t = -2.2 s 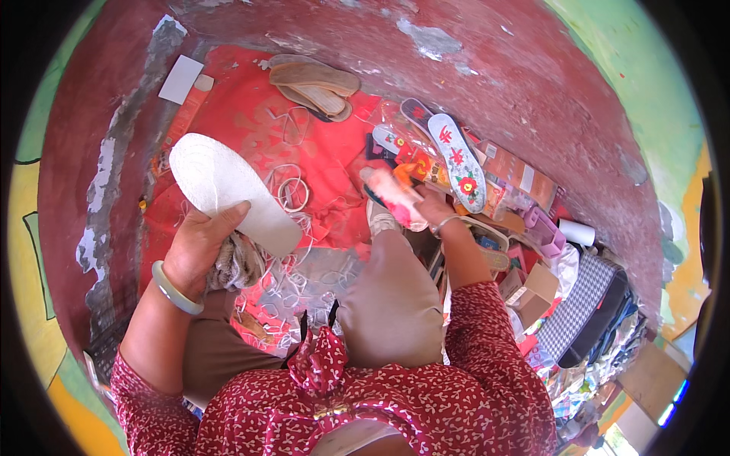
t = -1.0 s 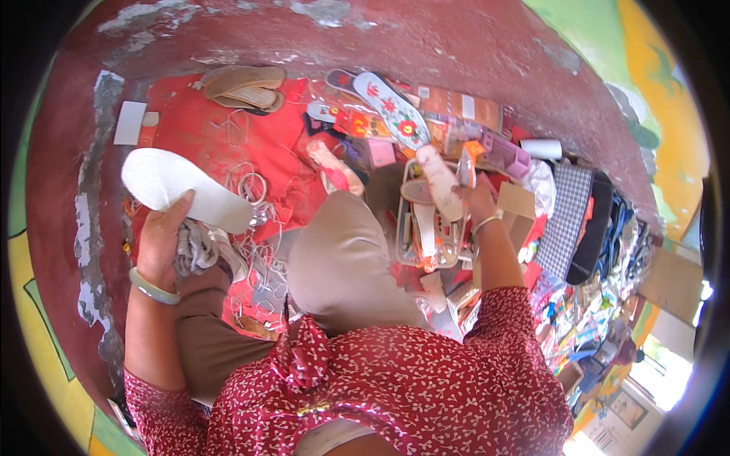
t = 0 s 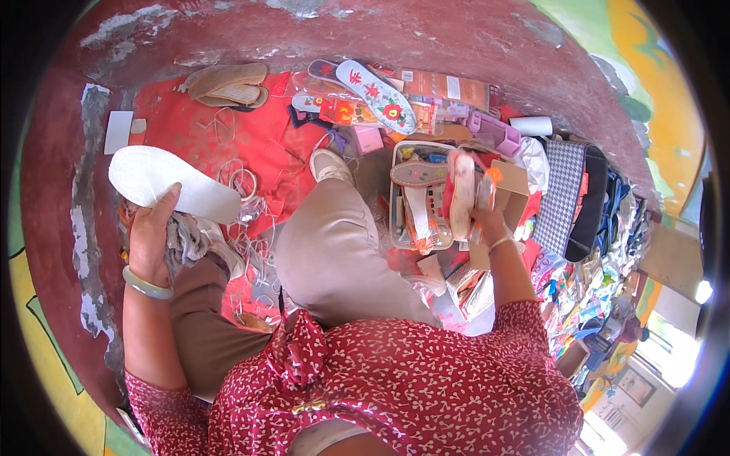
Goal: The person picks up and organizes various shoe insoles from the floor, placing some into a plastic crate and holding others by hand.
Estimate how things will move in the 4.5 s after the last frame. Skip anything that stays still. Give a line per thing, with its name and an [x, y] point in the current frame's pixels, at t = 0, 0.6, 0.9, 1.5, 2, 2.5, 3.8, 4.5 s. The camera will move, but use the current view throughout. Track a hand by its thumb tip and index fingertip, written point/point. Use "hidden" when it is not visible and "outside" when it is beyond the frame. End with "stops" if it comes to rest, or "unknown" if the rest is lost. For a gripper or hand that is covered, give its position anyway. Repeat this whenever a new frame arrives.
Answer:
plain white insole with olive back: [173, 185] [193, 162] [187, 162] [179, 164] [182, 162] [176, 164] [114, 184] [111, 238]
pink insole with dark green edge: [461, 196] [424, 213] stops
small insole pack with orange barcode label: [487, 194] [448, 187] [472, 158] [431, 153] [418, 137] [415, 120] [422, 132] [243, 64]
small grey embroidered insole: [420, 173] [420, 173] [420, 173] [411, 170] [396, 169] [382, 176] [379, 130] [206, 72]
left hand: [172, 186]/[178, 185] [194, 160]/[202, 159] [190, 166]/[197, 164] [185, 168]/[193, 166] [189, 168]/[199, 169] [187, 179]/[196, 175] [121, 196]/[125, 182] [117, 248]/[123, 237]
right hand: [466, 208]/[466, 205] [450, 204]/[458, 198] [456, 178]/[461, 174] [436, 171]/[439, 164] [419, 141]/[418, 122] [425, 124]/[421, 110] [427, 131]/[420, 118] [259, 58]/[256, 52]

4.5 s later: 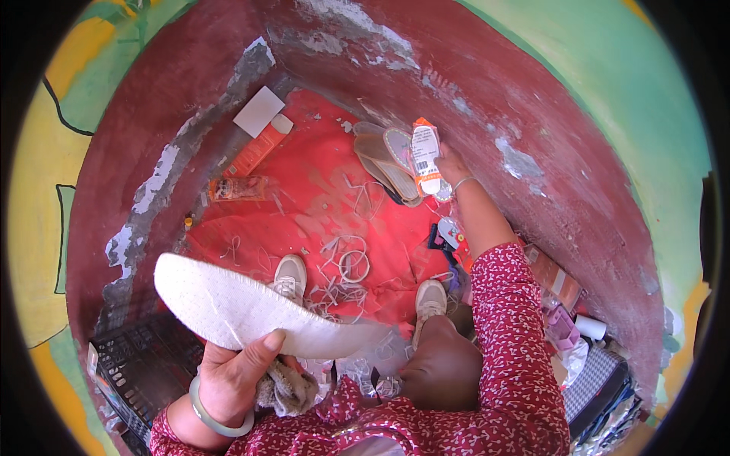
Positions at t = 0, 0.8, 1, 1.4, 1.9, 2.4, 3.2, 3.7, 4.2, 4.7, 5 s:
plain white insole with olive back: [262, 312] [252, 275] [245, 255] [239, 250] [248, 324] [258, 333] [284, 326] [273, 329] [279, 328] [277, 332] [272, 333]
small insole pack with orange barcode label: [425, 157] [398, 175] stops
small grey embroidered insole: [400, 148] [403, 145] [406, 145] [413, 149] [450, 241] [441, 284] [441, 284] hidden hidden hidden hidden
white insole with red flower embroidery: [508, 257] [508, 257] [508, 257] [508, 257] [508, 257] [505, 250] [504, 254] [427, 274] stops
dark insole with black ribbed back: hidden hidden hidden hidden hidden hidden [529, 258] [512, 248] [519, 262] [478, 289] [471, 293]
small clear and orange plastic packet: [525, 295] [525, 295] [525, 295] [525, 295] [525, 295] [525, 295] [525, 295] [525, 295] [525, 295] [503, 253] [496, 251]
left hand: [274, 338]/[279, 321] [257, 292]/[265, 286] [259, 273]/[264, 266] [250, 265]/[259, 262] [248, 334]/[256, 322] [256, 342]/[260, 328] [286, 336]/[283, 320] [270, 337]/[271, 326] [275, 336]/[277, 325] [274, 339]/[275, 330] [271, 338]/[270, 328]
right hand: [438, 159]/[436, 148] [412, 169]/[406, 160] [422, 168]/[419, 157] [435, 186]/[444, 168] [445, 276]/[459, 261] [497, 285]/[527, 267] [524, 282]/[493, 268] [490, 270]/[516, 259] [524, 274]/[525, 272] [503, 275]/[517, 272] [493, 275]/[504, 269]

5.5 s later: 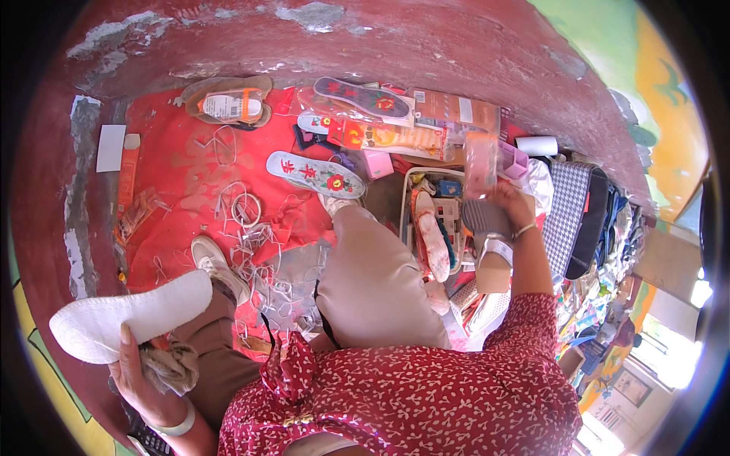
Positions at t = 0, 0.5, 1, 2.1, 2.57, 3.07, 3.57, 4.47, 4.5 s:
plain white insole with olive back: [131, 316] [126, 313] [127, 294] [97, 272] [103, 294] [119, 294] [123, 295] [113, 314] [113, 310]
dark insole with black ribbed back: [485, 217] [437, 171] [360, 96] [229, 75] [221, 92] stops
dark insole with red embroidery: [362, 98] [362, 98] [362, 98] [228, 78] [220, 96] stops
small clear and orange plastic packet: [480, 164] [427, 206] stops
brown insoles in clear wrapper: hidden hidden hidden hidden [348, 101] [357, 101] [367, 102] [252, 88] [249, 82]
left hand: [120, 330]/[123, 316] [123, 320]/[123, 308] [129, 302]/[132, 293] [101, 276]/[110, 271] [105, 299]/[113, 292] [117, 301]/[123, 294] [122, 301]/[126, 292] [117, 318]/[124, 309] [117, 318]/[123, 308]
right hand: [489, 195]/[488, 192] [452, 169]/[448, 168] [376, 91]/[381, 82] [258, 93]/[262, 59] [332, 80]/[337, 65] [373, 122]/[379, 93] [380, 113]/[382, 109] [308, 114]/[305, 95] [302, 109]/[303, 87]

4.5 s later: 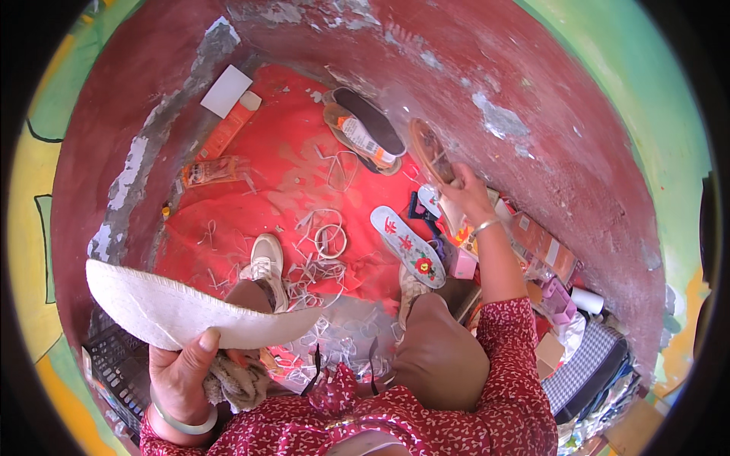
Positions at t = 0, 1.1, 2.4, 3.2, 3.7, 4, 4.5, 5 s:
plain white insole with olive back: [200, 315] [215, 311] [188, 314] [234, 303] [229, 302] [224, 309] [212, 316] [207, 316]
brown insoles in clear wrapper: [433, 156] [413, 129] hidden hidden hidden hidden hidden hidden
red embroidered insoles in wrapper: hidden [453, 193] [367, 121] stops
orange insole pack with red header: [461, 233] [461, 233] [461, 233] [472, 234] [482, 217] [485, 215] [451, 208] [439, 207]
left hand: [206, 330]/[212, 317] [214, 322]/[219, 309] [185, 322]/[193, 312] [235, 317]/[235, 304] [229, 312]/[229, 300] [225, 318]/[224, 304] [212, 326]/[216, 314] [207, 328]/[212, 315]
right hand: [440, 190]/[446, 167] [469, 231]/[485, 210] [452, 147]/[453, 149] [493, 263]/[501, 243] [497, 257]/[506, 244] [498, 244]/[495, 237] [472, 241]/[472, 233] [458, 246]/[461, 235]

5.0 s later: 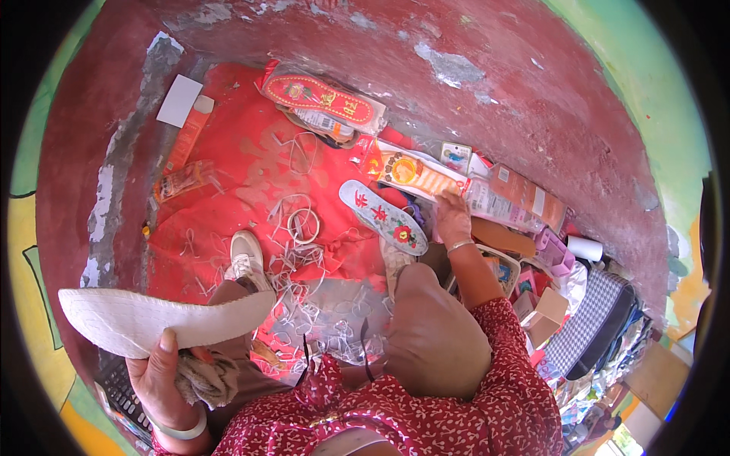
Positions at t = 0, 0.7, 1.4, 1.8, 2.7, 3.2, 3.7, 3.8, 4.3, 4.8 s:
plain white insole with olive back: [164, 321] [167, 317] [161, 325] [153, 327] [165, 314] [184, 297] [258, 268] [261, 263] [280, 313] [280, 313]
white insole with red flower embroidery: [383, 217] [383, 217] [383, 217] [383, 217] [401, 199] [416, 171] [567, 119] [664, 95] [653, 365] [263, 268]
white insole with red flower embroidery: [409, 167] [409, 167] [409, 167] [409, 167] [409, 167] [411, 180] [480, 280] [539, 421] outside [202, 437]
orange insole pack with red header: [411, 172] [407, 171] [390, 151] [321, 93] [323, 104] stops
left hand: [164, 333]/[170, 320] [166, 326]/[172, 317] [161, 336]/[166, 324] [150, 335]/[158, 323] [162, 322]/[166, 311] [195, 317]/[194, 299] [270, 285]/[279, 267] [276, 270]/[271, 250] [219, 343]/[265, 308] [212, 285]/[249, 239]
right hand: [436, 208]/[437, 198] [438, 199]/[445, 170] [431, 182]/[439, 148] [370, 112]/[378, 83] [417, 201]/[415, 193] [437, 171]/[435, 162] [542, 166]/[522, 135] [611, 176]/[563, 146] [562, 339]/[515, 295] [408, 295]/[375, 212]

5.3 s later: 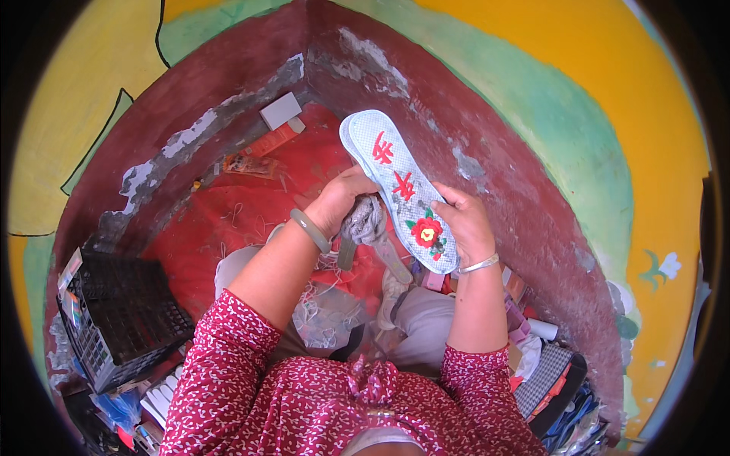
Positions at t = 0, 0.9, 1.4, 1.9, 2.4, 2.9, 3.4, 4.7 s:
white insole with red flower embroidery: [403, 188] [435, 157] [439, 148] [417, 142] [391, 137] [361, 132] [393, 148] [398, 134]
white insole with red flower embroidery: [389, 194] [387, 169] [393, 157] [374, 149] [333, 137] [362, 146] [388, 157] [394, 140]
left hand: [379, 182]/[393, 176] [355, 151]/[364, 152] [350, 144]/[360, 148] [314, 152]/[331, 109] [318, 155]/[328, 104] [317, 130]/[336, 130] [335, 136]/[345, 136] [287, 166]/[303, 164]
right hand: [432, 203]/[429, 185] [458, 179]/[442, 176] [450, 187]/[443, 170] [442, 214]/[436, 204] [463, 200]/[453, 153] [440, 193]/[435, 179] [448, 187]/[436, 178] [417, 178]/[417, 175]

